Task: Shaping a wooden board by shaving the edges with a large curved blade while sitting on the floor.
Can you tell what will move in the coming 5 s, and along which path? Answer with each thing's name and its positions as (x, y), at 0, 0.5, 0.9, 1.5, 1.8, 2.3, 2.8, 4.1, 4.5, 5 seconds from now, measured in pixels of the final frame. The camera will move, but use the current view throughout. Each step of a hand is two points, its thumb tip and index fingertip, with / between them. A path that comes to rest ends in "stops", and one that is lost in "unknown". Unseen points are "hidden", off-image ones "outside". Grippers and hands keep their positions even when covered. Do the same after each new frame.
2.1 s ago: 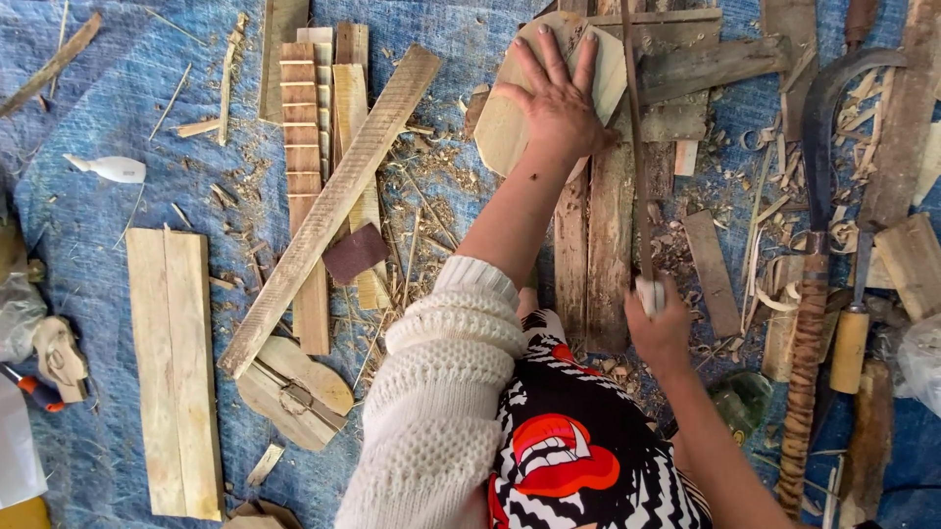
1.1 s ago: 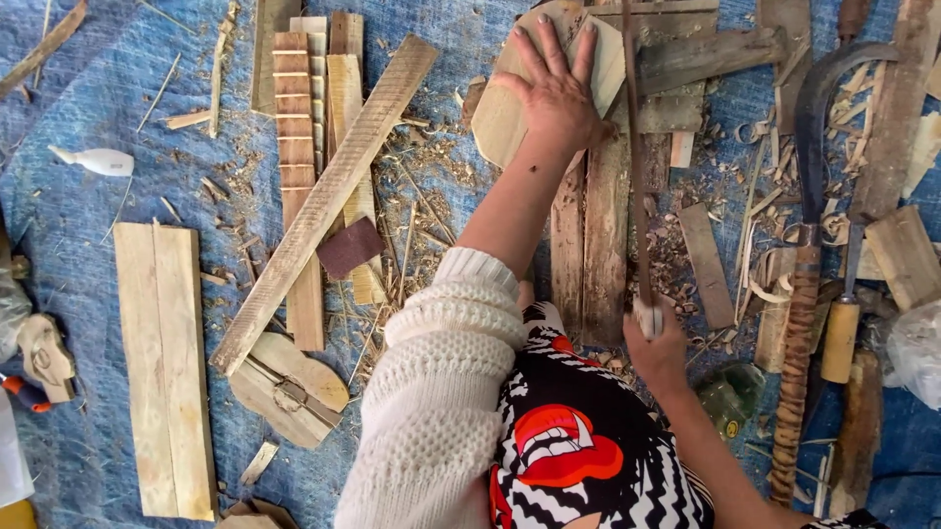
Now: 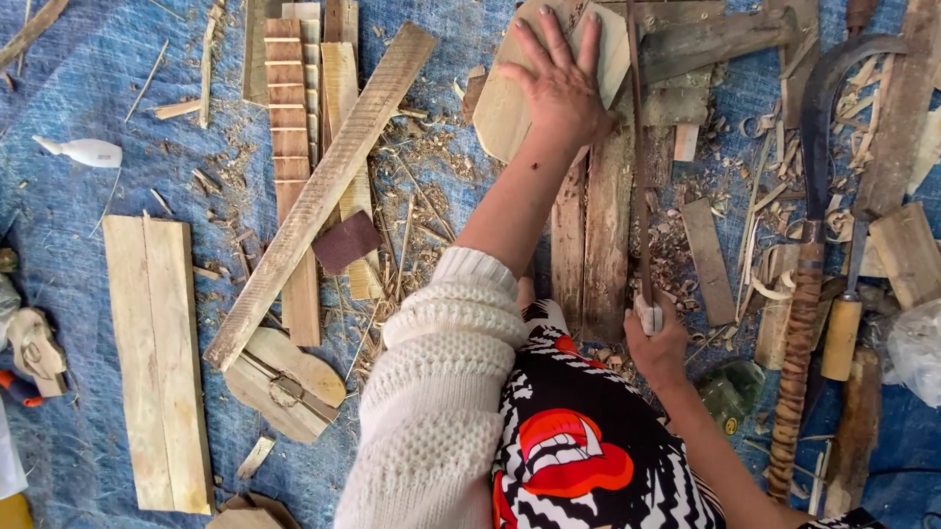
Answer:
hand saw with white collar and black handle: (641, 209) (648, 148) (641, 68) (652, 205) (655, 215) (659, 161) (649, 86) (651, 211) (652, 100) (646, 83)
right hand: (632, 316)/(642, 292) (637, 257)/(645, 242) (631, 186)/(648, 157) (638, 311)/(652, 285) (649, 321)/(661, 292) (652, 271)/(660, 254) (636, 205)/(649, 185) (636, 314)/(650, 292) (642, 214)/(650, 194) (634, 197)/(640, 181)

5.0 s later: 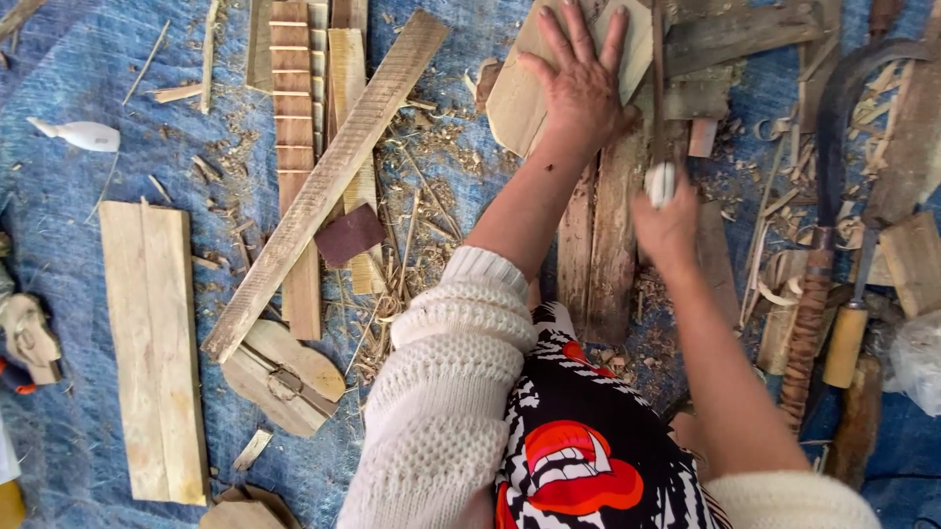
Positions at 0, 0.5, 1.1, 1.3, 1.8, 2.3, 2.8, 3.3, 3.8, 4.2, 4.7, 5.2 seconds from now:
hand saw with white collar and black handle: (659, 85) (645, 199) (646, 214) (650, 216) (649, 111) (648, 162) (655, 145) (671, 81) (652, 195) (652, 123) (648, 161) (650, 164)
left hand: (639, 106)/(617, 11) (636, 110)/(613, 4) (629, 112)/(611, 13) (628, 112)/(610, 14) (622, 114)/(607, 12) (628, 106)/(611, 8) (627, 113)/(615, 13) (628, 108)/(613, 11) (628, 109)/(614, 13) (623, 108)/(611, 15) stops
right hand: (641, 201)/(648, 184) (629, 315)/(642, 288) (623, 314)/(652, 283) (630, 314)/(652, 292) (633, 215)/(649, 202) (631, 269)/(648, 254) (638, 249)/(657, 238) (649, 193)/(648, 188) (634, 297)/(651, 274) (639, 233)/(665, 211) (634, 269)/(654, 250) (642, 269)/(652, 254)

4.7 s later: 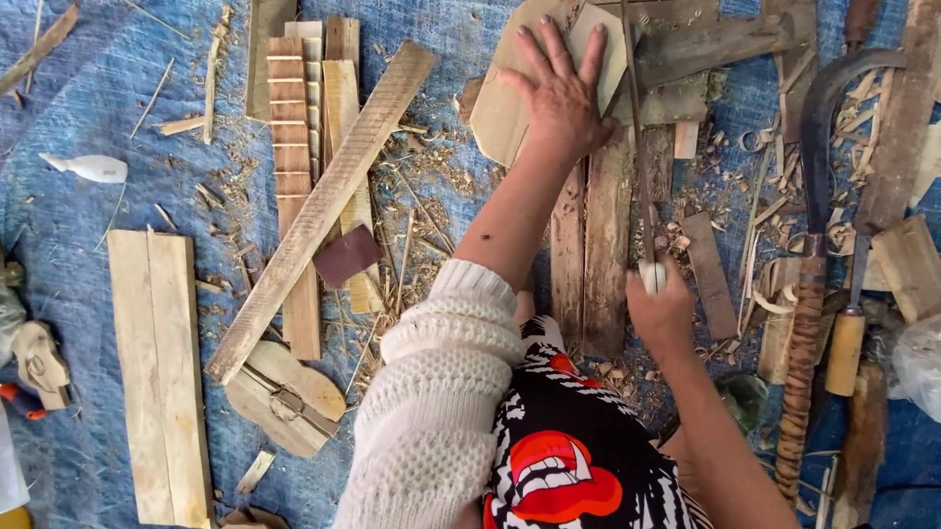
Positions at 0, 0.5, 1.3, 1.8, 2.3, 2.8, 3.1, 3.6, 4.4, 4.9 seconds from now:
hand saw with white collar and black handle: (643, 170) (645, 174) (635, 97) stops
right hand: (634, 278)/(653, 258) (641, 277)/(651, 262) (627, 203)/(640, 183) (625, 204)/(656, 177) (627, 203)/(650, 175) (632, 198)/(651, 178) (627, 202)/(654, 175) (628, 202)/(634, 184) stops

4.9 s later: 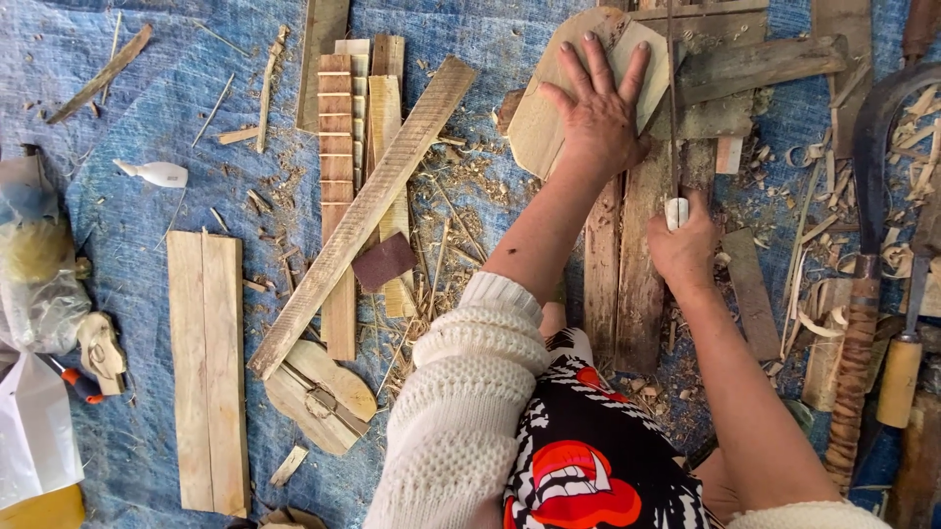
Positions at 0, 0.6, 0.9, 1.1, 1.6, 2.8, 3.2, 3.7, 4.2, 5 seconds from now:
hand saw with white collar and black handle: (673, 115) (673, 115) (673, 116) (673, 116) (673, 115) (673, 116) (672, 116) (673, 116) (674, 166) (669, 152)
right hand: (663, 220)/(670, 204) (662, 219)/(669, 203) (662, 220)/(673, 200) (661, 221)/(673, 202) (660, 220)/(671, 200) (661, 219)/(676, 199) (662, 220)/(672, 203) (661, 221)/(672, 196) (657, 274)/(677, 253) (665, 263)/(686, 235)

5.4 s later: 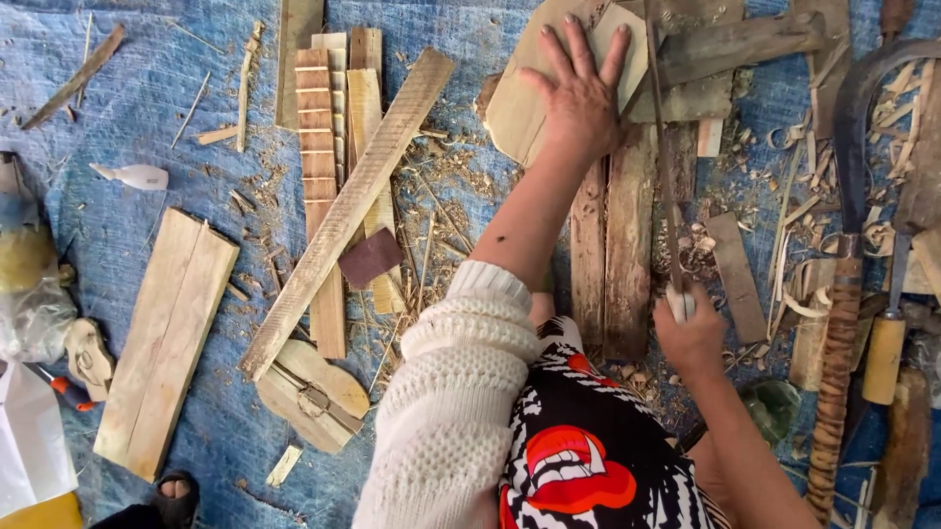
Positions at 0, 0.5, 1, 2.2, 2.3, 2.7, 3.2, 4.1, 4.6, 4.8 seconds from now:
hand saw with white collar and black handle: (668, 198) (697, 89) (757, 124) hidden hidden hidden hidden hidden hidden hidden
pale wooden board with cut corners: (566, 81) (566, 77) (573, 80) (825, 22) (800, 52) (759, 118) (744, 172) (715, 179) (739, 153) (758, 156)
left hand: (623, 125)/(617, 32) (617, 115)/(615, 22) (629, 119)/(622, 28) (821, 101)/outside (788, 133)/(897, 29) (764, 128)/outside (730, 110)/(690, 23) (734, 109)/(671, 1) (770, 110)/outside (796, 123)/(737, 8)
right hand: (661, 304)/(674, 287) (668, 187)/(686, 170) (718, 239)/(773, 207) outside outside (917, 80)/outside outside outside outside outside

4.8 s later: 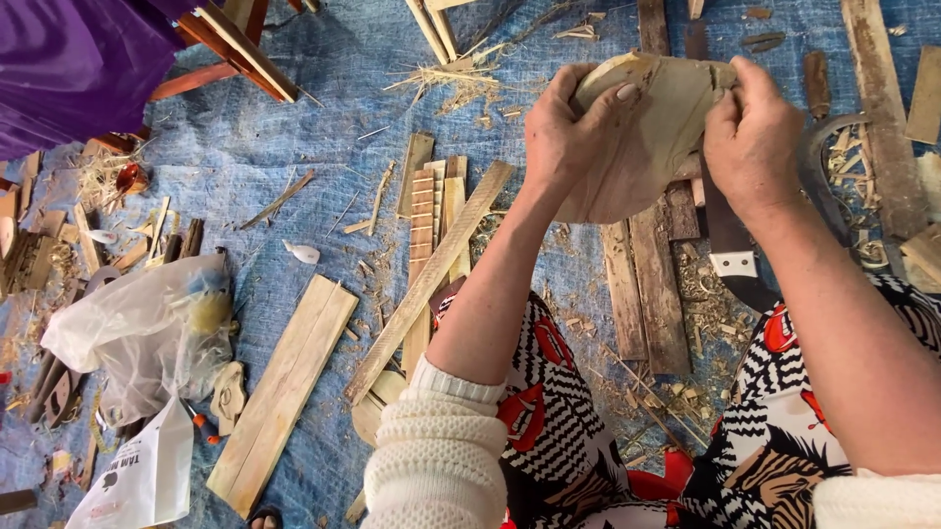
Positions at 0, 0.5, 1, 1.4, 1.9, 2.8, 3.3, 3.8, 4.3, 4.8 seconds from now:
pale wooden board with cut corners: (641, 135) (642, 133) (639, 138) (639, 138) (654, 128) (704, 92) (704, 97) (683, 114) (671, 124) (679, 93)
left hand: (628, 95)/(600, 71) (624, 91)/(598, 69) (621, 90)/(600, 69) (619, 91)/(606, 71) (604, 77)/(601, 54) (602, 93)/(601, 81) (608, 92)/(606, 84) (623, 100)/(614, 93) (614, 82)/(599, 81) (628, 117)/(570, 64)
right hand: (729, 99)/(738, 58) (734, 95)/(742, 57) (742, 92)/(741, 56) (716, 107)/(725, 59) (734, 93)/(740, 64) (840, 48)/(806, 39) (839, 54)/(806, 45) (795, 71)/(797, 49) (761, 90)/(757, 73) (782, 81)/(777, 63)

